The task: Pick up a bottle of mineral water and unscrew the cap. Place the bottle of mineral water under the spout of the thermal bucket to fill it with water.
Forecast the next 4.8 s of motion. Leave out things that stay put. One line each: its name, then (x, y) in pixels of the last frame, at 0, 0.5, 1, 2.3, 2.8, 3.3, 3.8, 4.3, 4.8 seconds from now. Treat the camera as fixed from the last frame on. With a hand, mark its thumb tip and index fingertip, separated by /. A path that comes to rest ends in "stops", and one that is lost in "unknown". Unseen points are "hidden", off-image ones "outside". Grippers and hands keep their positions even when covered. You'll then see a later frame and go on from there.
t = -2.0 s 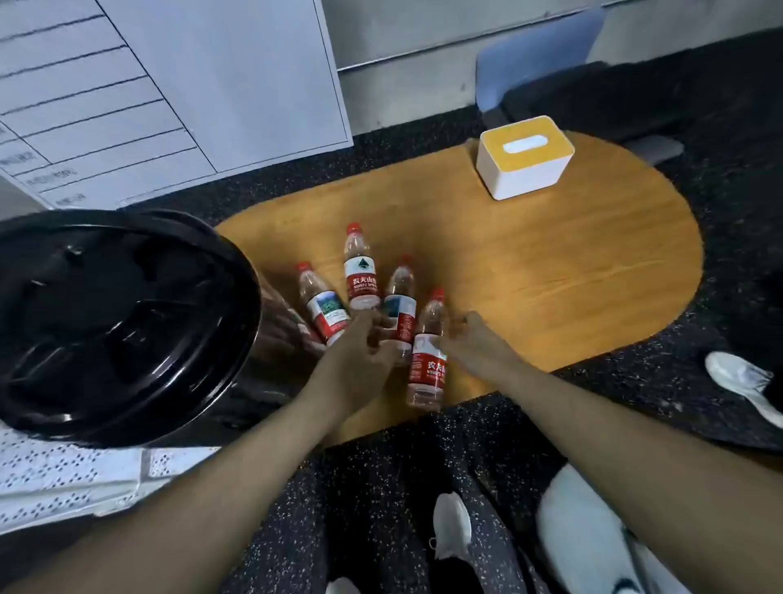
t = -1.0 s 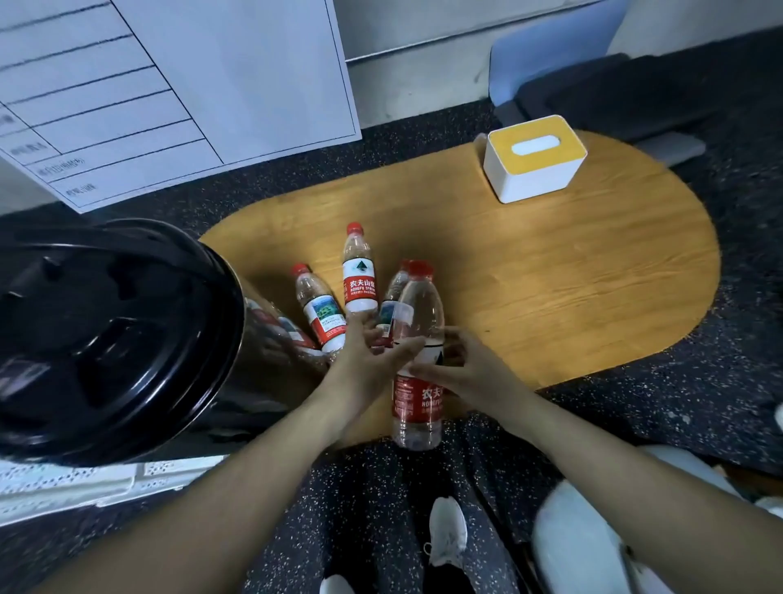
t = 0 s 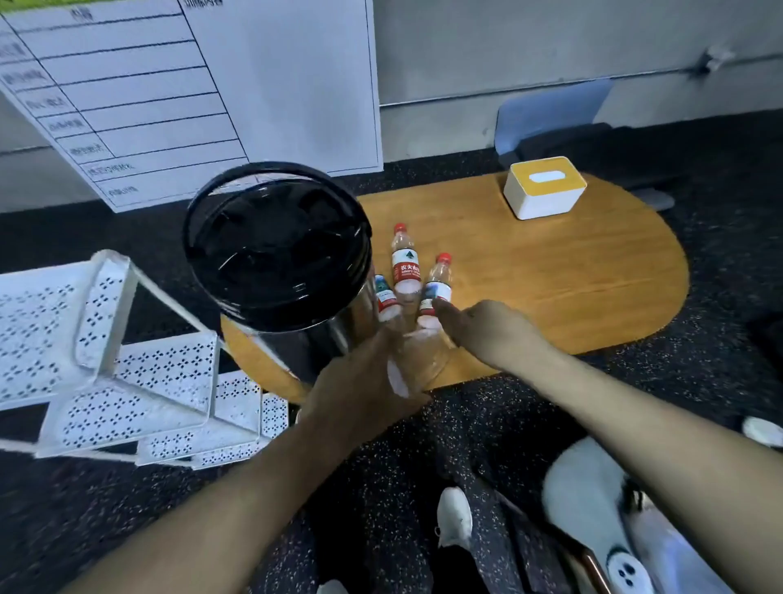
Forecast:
clear water bottle with red label: (391, 374) (256, 510) (256, 469) (267, 543) (283, 507) (345, 452) (347, 435) stops
red bottle cap: (417, 345) (358, 447) (343, 441) (316, 505) (366, 395) (391, 341) (321, 383) (319, 384) (319, 398)
left hand: (433, 396)/(406, 328) (298, 548)/(311, 473) (284, 517)/(282, 417) (298, 574)/(280, 494) (302, 523)/(284, 470) (356, 467)/(338, 432) (357, 449)/(338, 415) stops
right hand: (430, 297)/(462, 348) (314, 458)/(353, 453) (297, 423)/(334, 454) (288, 531)/(303, 509) (314, 441)/(330, 441) (380, 301)/(384, 307) (287, 395)/(304, 398) (298, 392)/(302, 410) (289, 412)/(302, 410)

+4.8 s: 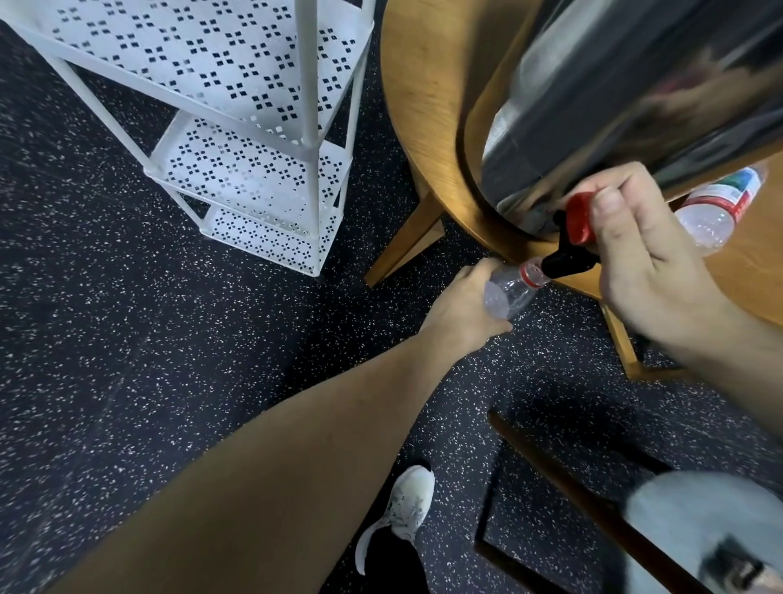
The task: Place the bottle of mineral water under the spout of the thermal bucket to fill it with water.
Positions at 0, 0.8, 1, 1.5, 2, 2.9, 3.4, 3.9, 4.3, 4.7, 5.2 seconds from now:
red bottle cap: (580, 217) (575, 223) (574, 224) (572, 225) (571, 226) (569, 226) (564, 218) (565, 215) (564, 215) stops
right hand: (600, 191)/(571, 213) (596, 194)/(568, 213) (597, 196)/(568, 212) (593, 195)/(565, 214) (587, 198)/(567, 218) (581, 205)/(562, 219) (566, 217)/(556, 222) (568, 214)/(556, 214) (570, 211)/(557, 212) (567, 214)/(555, 215) (560, 219)/(551, 220)

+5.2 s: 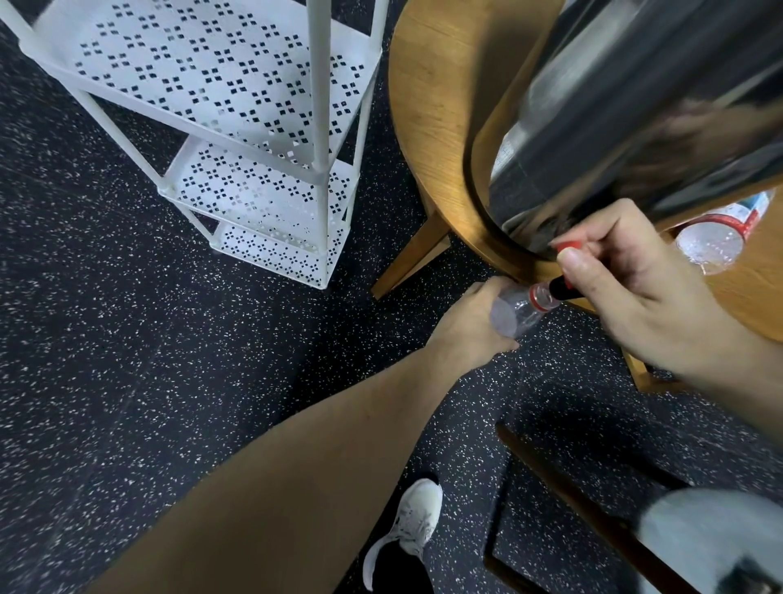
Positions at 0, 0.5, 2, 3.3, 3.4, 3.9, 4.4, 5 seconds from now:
red bottle cap: (569, 249) (567, 251) (550, 301) (546, 320) stops
left hand: (520, 349)/(509, 287) (520, 347)/(510, 285) (521, 343)/(511, 295) (520, 331)/(513, 294) stops
right hand: (570, 252)/(561, 248) (572, 252)/(560, 249) (536, 307)/(535, 290) (528, 330)/(531, 305) stops

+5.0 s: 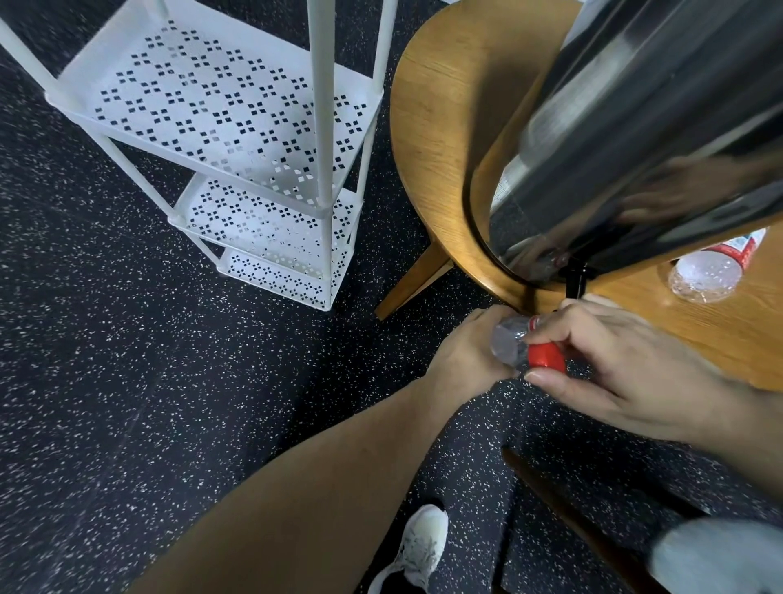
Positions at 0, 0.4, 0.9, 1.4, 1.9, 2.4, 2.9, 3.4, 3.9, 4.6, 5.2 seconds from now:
red bottle cap: (546, 358) (547, 356) (548, 353) (549, 351) (548, 353) (545, 357) (528, 379) (572, 390) (627, 377) (626, 384) (632, 384)
black tap lever of the thermal bucket: hidden hidden hidden hidden hidden hidden (595, 307) (572, 323) (581, 337) stops
left hand: (520, 360)/(515, 324) (520, 361)/(514, 326) (522, 360)/(513, 330) (522, 360)/(514, 328) (520, 360)/(511, 331) (515, 357)/(510, 327) (530, 354)/(525, 331) (514, 375)/(511, 320) (520, 376)/(511, 317) stops
right hand: (528, 368)/(529, 339) (528, 366)/(527, 338) (529, 359)/(524, 338) (529, 357)/(523, 336) (531, 358)/(528, 335) (529, 367)/(532, 338) (510, 386)/(532, 364) (539, 395)/(539, 349) (609, 386)/(603, 351) (614, 394)/(609, 352) (614, 397)/(613, 351)

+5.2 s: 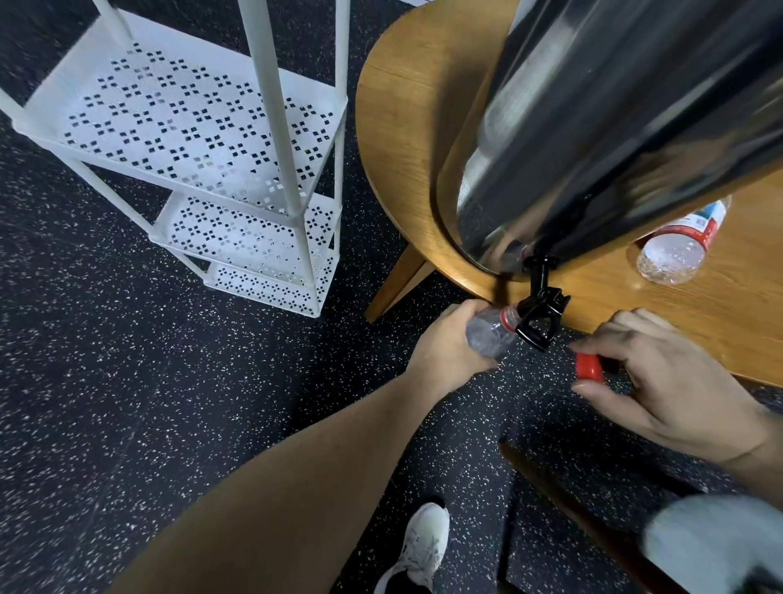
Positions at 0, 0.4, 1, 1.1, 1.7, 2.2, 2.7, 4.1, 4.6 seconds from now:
clear water bottle with red label: (482, 333) (481, 334) (481, 334) (481, 334) (481, 334) (481, 333) (482, 334) (481, 334) (458, 368)
red bottle cap: (589, 366) (590, 364) (589, 363) (589, 363) (590, 363) (592, 362) (581, 319) (551, 255) (583, 301)
black tap lever of the thermal bucket: (540, 325) (540, 325) (540, 325) (540, 325) (540, 325) (540, 325) (540, 325) (542, 284) (560, 298)
left hand: (501, 368)/(489, 312) (500, 367)/(489, 313) (500, 368)/(489, 312) (500, 368)/(488, 312) (502, 366)/(488, 312) (501, 367)/(489, 313) (498, 367)/(487, 314) (498, 367)/(489, 317) (476, 401)/(473, 343)
right hand: (572, 379)/(572, 335) (574, 377)/(572, 335) (576, 375)/(574, 332) (576, 374)/(573, 331) (580, 374)/(575, 332) (582, 373)/(576, 328) (568, 331)/(560, 282) (566, 248)/(542, 234) (580, 316)/(570, 269)

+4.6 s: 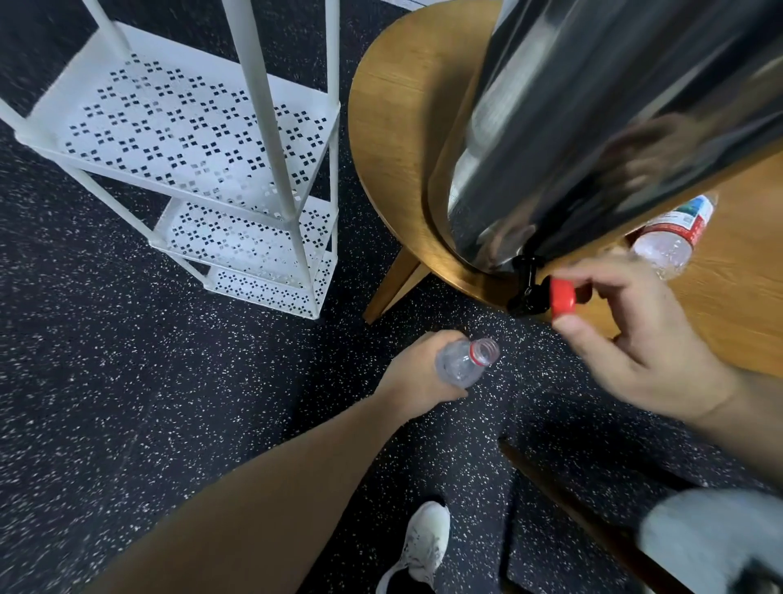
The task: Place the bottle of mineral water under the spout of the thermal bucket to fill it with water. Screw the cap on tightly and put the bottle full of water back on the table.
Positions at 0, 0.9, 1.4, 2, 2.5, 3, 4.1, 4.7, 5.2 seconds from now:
clear water bottle with red label: (451, 366) (446, 345) (602, 357) hidden hidden hidden hidden hidden outside
red bottle cap: (562, 298) (581, 311) hidden hidden hidden hidden hidden hidden hidden
left hand: (469, 398)/(466, 342) (477, 398)/(478, 306) (696, 475)/(684, 254) unknown
right hand: (559, 311)/(550, 267) (590, 367)/(547, 281) unknown

